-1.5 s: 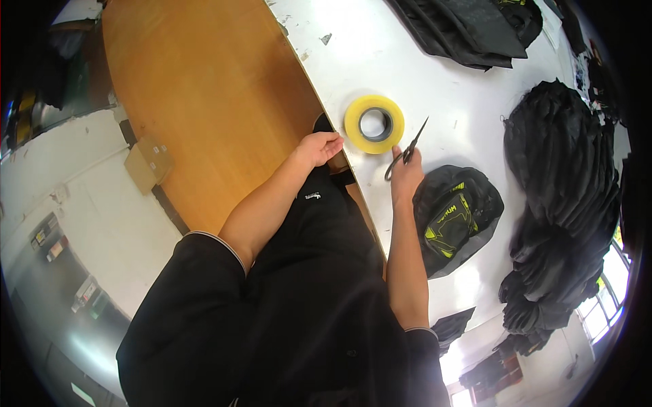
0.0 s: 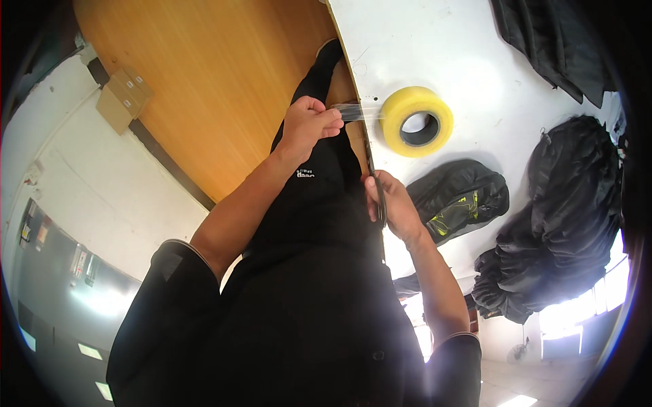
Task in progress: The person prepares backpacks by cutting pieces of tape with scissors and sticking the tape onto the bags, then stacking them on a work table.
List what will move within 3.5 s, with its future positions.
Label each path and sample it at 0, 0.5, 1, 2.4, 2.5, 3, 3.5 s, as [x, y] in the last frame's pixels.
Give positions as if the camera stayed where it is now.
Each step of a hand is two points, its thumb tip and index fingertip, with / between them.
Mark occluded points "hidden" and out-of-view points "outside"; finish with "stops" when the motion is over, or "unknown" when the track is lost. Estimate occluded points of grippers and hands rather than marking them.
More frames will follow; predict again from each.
black-handled scissors: [375, 181] [369, 177] [365, 159] [463, 130] [472, 118] [460, 108] [480, 147]
piece of clear tape: [348, 112] [342, 122] [341, 124] [351, 128] [362, 134] [422, 174] [455, 196]
left hand: [337, 108]/[325, 106] [327, 120]/[316, 118] [328, 122]/[317, 122] [338, 123]/[329, 120] [351, 125]/[344, 119] [427, 170]/[430, 160] [459, 192]/[461, 191]
right hand: [369, 172]/[364, 183] [365, 172]/[361, 191] [359, 147]/[358, 174] [442, 121]/[455, 128] [458, 110]/[470, 117] [438, 104]/[451, 104] [443, 198]/[445, 193]

